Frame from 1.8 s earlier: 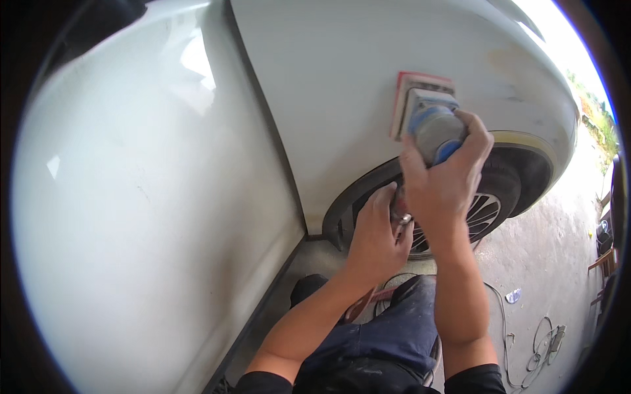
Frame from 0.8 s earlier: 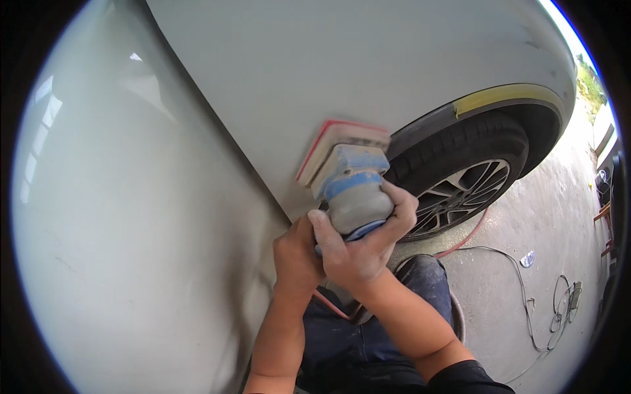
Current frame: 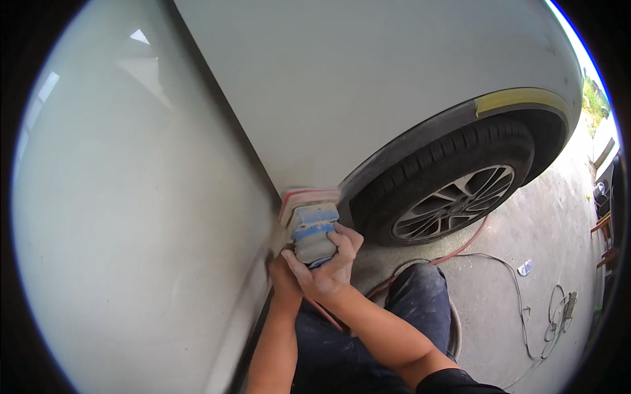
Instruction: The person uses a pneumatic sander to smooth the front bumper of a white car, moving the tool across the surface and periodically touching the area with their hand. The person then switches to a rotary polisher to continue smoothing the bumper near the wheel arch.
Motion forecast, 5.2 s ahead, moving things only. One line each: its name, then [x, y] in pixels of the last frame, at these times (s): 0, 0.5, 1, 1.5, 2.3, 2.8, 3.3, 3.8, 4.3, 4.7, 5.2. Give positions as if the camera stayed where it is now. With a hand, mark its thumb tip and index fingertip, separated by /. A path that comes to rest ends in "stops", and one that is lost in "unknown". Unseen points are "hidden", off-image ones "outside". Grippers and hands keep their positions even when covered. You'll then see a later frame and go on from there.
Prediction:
grey and blue pneumatic sander with air hose: [313, 227] [323, 216] [327, 219] [327, 214] [324, 213] [330, 197] [325, 217] [321, 214] [331, 212] [329, 207] [325, 219]
left hand: [301, 251]/[300, 246] [319, 251]/[309, 242] [333, 250]/[321, 239] [331, 247]/[319, 232] [342, 249]/[327, 233] [347, 245]/[334, 228] [335, 251]/[324, 239] [342, 258]/[310, 241] [348, 260]/[331, 245] [343, 252]/[308, 239] [341, 262]/[314, 241]
right hand: [287, 251]/[331, 230] [290, 249]/[331, 221] [296, 249]/[328, 224] [293, 247]/[326, 223] [293, 247]/[325, 222] [290, 238]/[325, 211] [293, 252]/[330, 228] [290, 255]/[322, 220] [298, 252]/[335, 216] [291, 247]/[331, 214] [290, 253]/[321, 225]

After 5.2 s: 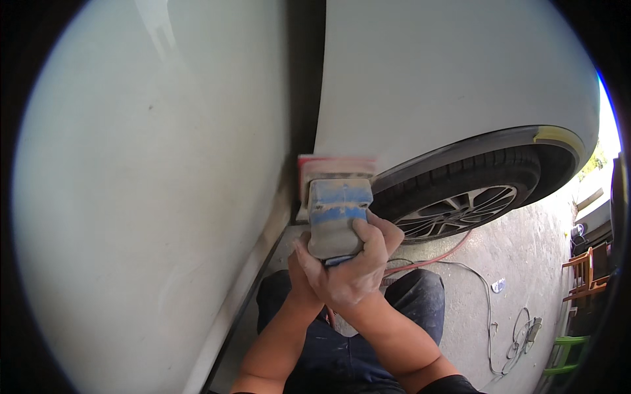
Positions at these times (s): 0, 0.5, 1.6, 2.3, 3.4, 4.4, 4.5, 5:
grey and blue pneumatic sander with air hose: [337, 206] [327, 218] [326, 220] [315, 231] [312, 232] [397, 262] [400, 261] [441, 246]
left hand: [339, 254]/[312, 227] [327, 251]/[303, 232] [314, 249]/[304, 242] [313, 259]/[299, 246] [320, 256]/[310, 246] [385, 308]/[381, 291] [388, 307]/[385, 289] [436, 300]/[432, 285]
right hand: [299, 242]/[359, 217] [297, 250]/[346, 227] [295, 248]/[348, 228] [292, 255]/[332, 234] [289, 260]/[326, 238] [383, 281]/[414, 257] [390, 276]/[417, 256] [428, 286]/[471, 234]

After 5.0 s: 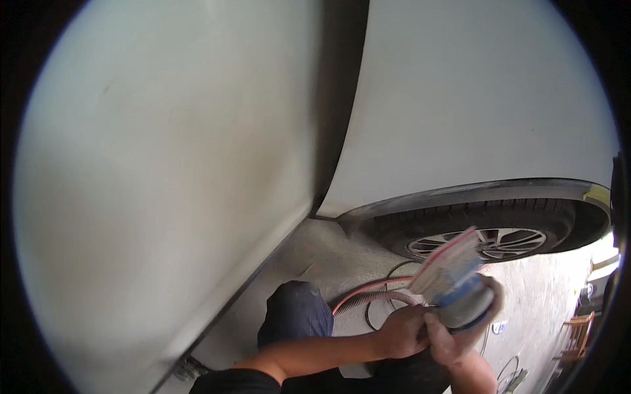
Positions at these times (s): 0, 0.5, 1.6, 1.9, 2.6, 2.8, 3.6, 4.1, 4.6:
grey and blue pneumatic sander with air hose: [455, 283] [380, 298] [362, 256] [351, 246] [350, 232] [354, 236] [353, 232] [357, 230] [349, 228]
left hand: [433, 336]/[434, 319] [463, 310]/[463, 281] [375, 268]/[370, 254] [358, 264]/[349, 251] [355, 243]/[337, 236] [358, 248]/[339, 237] [359, 246]/[342, 236] [359, 240]/[345, 232] [354, 242]/[341, 233]
right hand: [428, 324]/[489, 281] [391, 342]/[349, 352] [368, 288]/[368, 255] [365, 276]/[364, 246] [357, 269]/[357, 243] [359, 269]/[359, 248] [361, 266]/[360, 245] [360, 264]/[359, 243] [357, 265]/[355, 243]

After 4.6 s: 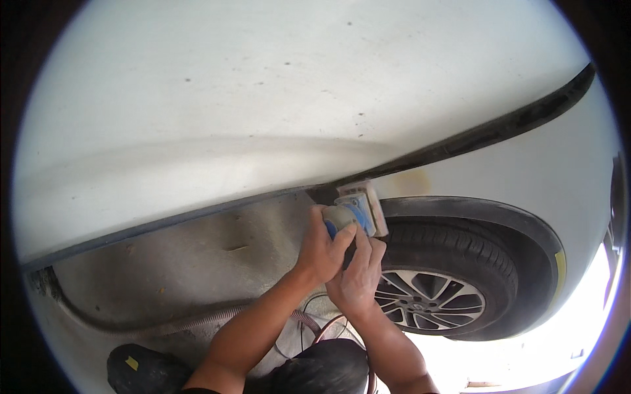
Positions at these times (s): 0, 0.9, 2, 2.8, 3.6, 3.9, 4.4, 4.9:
grey and blue pneumatic sander with air hose: [353, 212] [362, 215] [545, 352] [542, 342] [533, 324] [540, 324] [529, 327] [527, 316]
left hand: [351, 229]/[332, 215] [367, 235]/[342, 214] [550, 377]/[545, 363] unknown
right hand: [334, 257]/[359, 227] [339, 262]/[372, 234] [544, 367]/[546, 356] [547, 342]/[534, 351] [539, 320]/[523, 337] [545, 318]/[531, 334] [533, 322]/[524, 333] [530, 313]/[525, 320]

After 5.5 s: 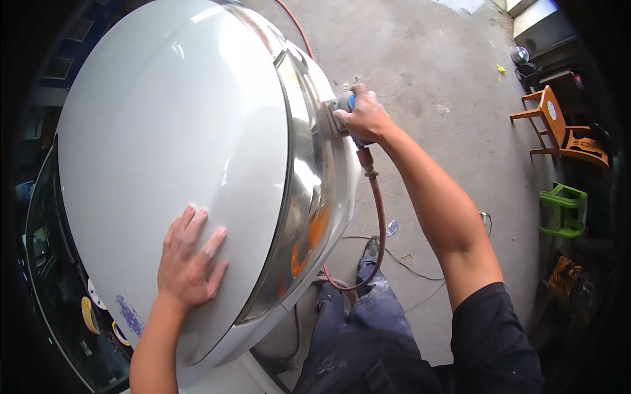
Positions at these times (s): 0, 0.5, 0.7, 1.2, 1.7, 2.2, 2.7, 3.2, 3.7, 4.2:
grey and blue pneumatic sander with air hose: [344, 110] [329, 78] [346, 112] [361, 194] [342, 245] [304, 293] [338, 262] [346, 225] [354, 224] [336, 251]
left hand: [216, 263]/[221, 232] [220, 266]/[224, 236] [219, 261]/[223, 232] [218, 248]/[223, 219] [223, 237]/[224, 208] [224, 230]/[224, 199] [212, 233]/[218, 204] stops
right hand: [334, 111]/[355, 91] [318, 76]/[339, 60] [336, 112]/[355, 94] [351, 193]/[373, 173] [338, 240]/[366, 231] [298, 291]/[331, 280] [340, 260]/[355, 254] [350, 222]/[371, 219] [357, 220]/[374, 216] [338, 252]/[362, 243]

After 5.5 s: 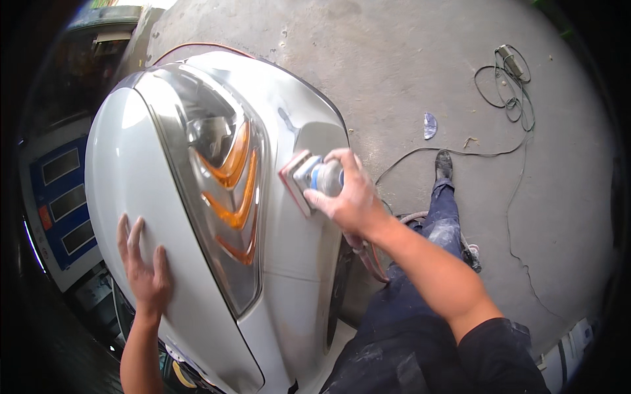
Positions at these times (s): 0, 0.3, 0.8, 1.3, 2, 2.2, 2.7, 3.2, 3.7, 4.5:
grey and blue pneumatic sander with air hose: [315, 178] [336, 129] [348, 140] [339, 141] [342, 149] [348, 132] [308, 231] [351, 140] [345, 184] [349, 169]
left hand: [156, 248]/[139, 219] [154, 257]/[132, 228] [153, 265]/[128, 235] [151, 260]/[127, 233] [147, 265]/[123, 237] [146, 263]/[122, 235] [149, 259]/[125, 232] [148, 260]/[124, 231] [146, 263]/[121, 234] [156, 257]/[130, 228]
right hand: [311, 192]/[330, 158] [331, 130]/[345, 117] [347, 139]/[355, 131] [337, 149]/[348, 131] [339, 160]/[352, 140] [345, 138]/[356, 125] [316, 250]/[325, 215] [346, 148]/[357, 135] [342, 199]/[355, 175] [346, 182]/[360, 162]

